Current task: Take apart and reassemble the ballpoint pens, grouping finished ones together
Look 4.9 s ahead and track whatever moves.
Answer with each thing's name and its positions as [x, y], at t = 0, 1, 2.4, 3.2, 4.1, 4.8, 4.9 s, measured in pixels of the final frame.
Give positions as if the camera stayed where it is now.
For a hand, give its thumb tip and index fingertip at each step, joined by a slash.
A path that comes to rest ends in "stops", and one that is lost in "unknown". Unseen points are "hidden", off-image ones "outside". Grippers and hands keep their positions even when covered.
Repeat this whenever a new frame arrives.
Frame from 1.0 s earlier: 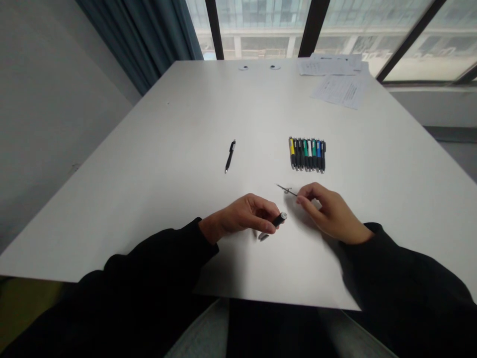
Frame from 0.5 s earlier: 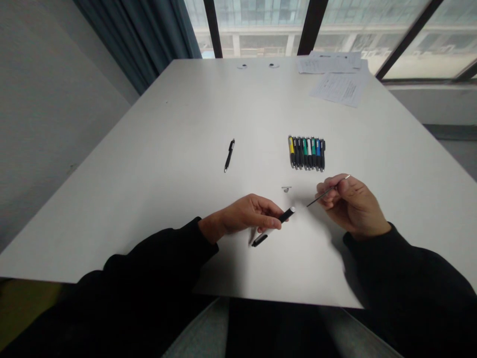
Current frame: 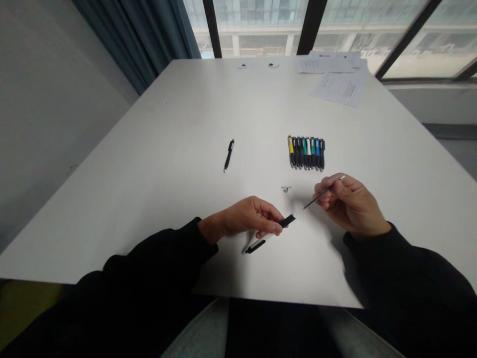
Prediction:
white pen with black grip: [271, 234] [273, 228] [275, 224] [277, 218] [274, 221] stops
thin ink refill: [324, 192] [298, 208] hidden hidden hidden hidden hidden
small metal spring: [285, 187] [285, 187] [285, 187] [288, 188] [299, 192] [298, 199] [297, 200]
left hand: [283, 235]/[284, 229] [288, 229]/[284, 226] [287, 227]/[283, 219] [284, 212]/[288, 213] [287, 214]/[284, 217] [287, 217]/[284, 219] [287, 219]/[285, 220]
right hand: [334, 183]/[328, 185] [299, 211]/[299, 211] [297, 216]/[294, 200] [292, 189]/[289, 188] [304, 187]/[305, 190] [303, 198]/[302, 195] [302, 199]/[301, 196]

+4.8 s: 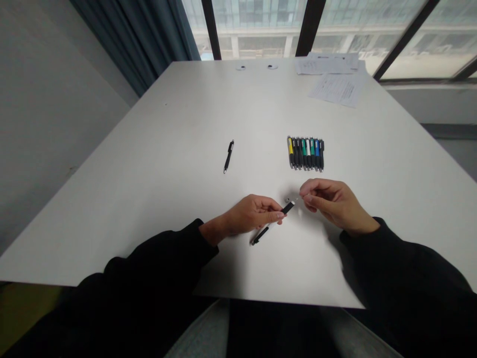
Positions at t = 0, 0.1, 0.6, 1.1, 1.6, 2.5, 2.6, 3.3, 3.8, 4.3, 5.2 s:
white pen with black grip: [273, 223] [273, 223] [274, 224] [274, 222] [274, 222] [272, 225] [272, 225] [272, 226] [271, 228] [270, 228] [283, 200]
silver pen tip cone: [287, 200] [287, 200] [287, 200] [287, 199] [299, 199] [299, 209] [298, 208] [296, 211] hidden hidden hidden
left hand: [286, 217]/[284, 220] [287, 219]/[284, 220] [286, 222]/[284, 222] [287, 218]/[283, 221] [286, 219]/[283, 221] [286, 224]/[283, 224] [285, 223]/[284, 226] [285, 225]/[283, 229] [287, 228]/[282, 229] [289, 230]/[281, 224] [277, 198]/[270, 198]
right hand: [302, 198]/[301, 195] [302, 199]/[300, 196] [295, 207]/[290, 203] [293, 201]/[283, 202] [299, 202]/[293, 200] [294, 212]/[298, 215] [294, 213]/[300, 216] [293, 210]/[294, 216] [290, 206]/[306, 221] [287, 206]/[306, 222] [307, 189]/[305, 188]

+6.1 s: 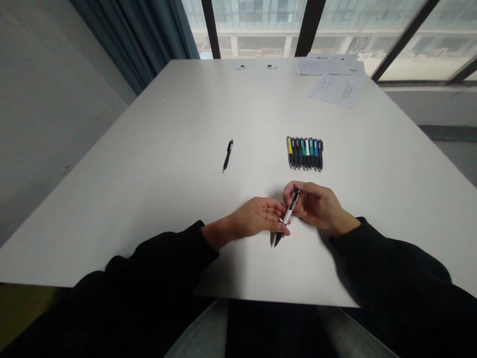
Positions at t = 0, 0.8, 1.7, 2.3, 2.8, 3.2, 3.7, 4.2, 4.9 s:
white pen with black grip: [287, 216] [287, 215] [285, 209] [274, 168] [284, 154] stops
black ballpoint pen: [227, 155] [227, 155] [227, 155] [227, 155] [221, 154] [247, 161] [273, 185] [274, 178] [275, 178]
silver pen tip cone: [224, 171] [224, 171] [224, 171] hidden hidden hidden hidden hidden [250, 172]
left hand: [292, 233]/[288, 218] [291, 228]/[285, 215] [287, 224]/[283, 210] [258, 176]/[250, 171] [221, 165]/[214, 157] [234, 168]/[237, 167] [258, 191]/[261, 187] [255, 184]/[252, 178] [251, 179]/[251, 178]
right hand: [295, 184]/[289, 196] [297, 183]/[288, 193] [298, 180]/[291, 190] [279, 184]/[281, 190] [283, 167]/[286, 178] [278, 169]/[281, 167] [294, 189]/[297, 186] [299, 186]/[300, 185] [300, 183]/[301, 183]

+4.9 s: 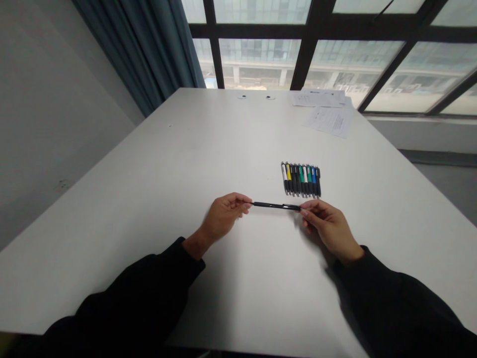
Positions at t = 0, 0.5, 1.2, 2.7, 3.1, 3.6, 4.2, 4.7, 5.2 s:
black ballpoint pen: [276, 206] [275, 207] [275, 208] [274, 213] [283, 221] [267, 209] [247, 246] [246, 238] [246, 237]
silver pen tip cone: [252, 203] [251, 205] [250, 206] hidden hidden [276, 238] [283, 241] stops
left hand: [252, 204]/[251, 203] [250, 203]/[250, 206] [250, 201]/[248, 210] [249, 201]/[239, 222] [264, 224]/[260, 242] [275, 233]/[273, 233] [278, 246]/[264, 248] [275, 236]/[263, 248] [276, 236]/[267, 248]
right hand: [299, 210]/[301, 209] [300, 208]/[299, 213] [301, 207]/[301, 218] [300, 207]/[303, 230] [304, 202]/[306, 227] [284, 231]/[279, 248] [275, 238]/[288, 254] [277, 236]/[282, 247] [277, 242]/[278, 233]

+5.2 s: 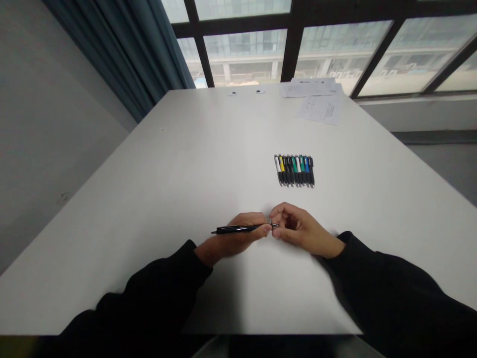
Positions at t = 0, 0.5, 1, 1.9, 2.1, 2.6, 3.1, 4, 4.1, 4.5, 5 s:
black ballpoint pen: [241, 229] [241, 229] [238, 226] [236, 213] stops
silver pen tip cone: [274, 226] [272, 225] [274, 222] [283, 208] stops
left hand: [270, 226]/[264, 238] [269, 225]/[263, 237] [267, 221]/[270, 223] [263, 209]/[265, 216] [263, 209]/[265, 215] [263, 208]/[265, 215] [261, 208]/[267, 216] [259, 209]/[262, 217] stops
right hand: [271, 231]/[273, 223] [271, 224]/[273, 232] [272, 227]/[273, 223] [289, 211]/[279, 209] [290, 212]/[279, 210] [285, 209]/[283, 208] [284, 211]/[281, 207] [286, 218]/[290, 223] [289, 215]/[295, 221] [288, 213]/[288, 215] [288, 211]/[287, 212]

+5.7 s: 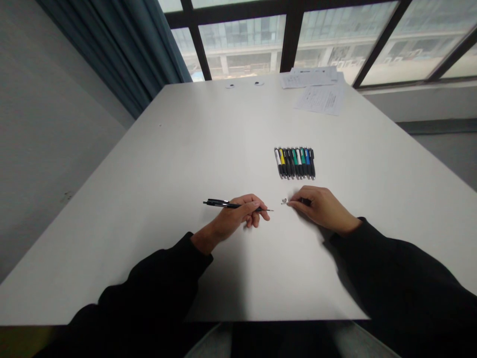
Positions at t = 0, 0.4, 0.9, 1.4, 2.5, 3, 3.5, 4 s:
black ballpoint pen: [233, 206] [234, 206] [235, 207] [235, 210] [227, 200] [238, 207] [268, 210] [280, 204]
thin ink refill: [268, 210] [269, 210] [271, 214] [274, 216] [289, 204] [283, 201] [283, 201] hidden
left hand: [261, 203]/[264, 210] [261, 203]/[266, 210] [260, 204]/[271, 213] [262, 207]/[270, 216] [248, 191]/[253, 198] [258, 195]/[261, 204] [273, 215]/[262, 211] [265, 206]/[268, 199]
right hand: [289, 203]/[290, 205] [288, 203]/[288, 203] [280, 217]/[282, 221] [280, 220]/[283, 223] [302, 205]/[303, 207] [281, 218]/[279, 209] [292, 212]/[292, 213] [300, 209]/[301, 209]

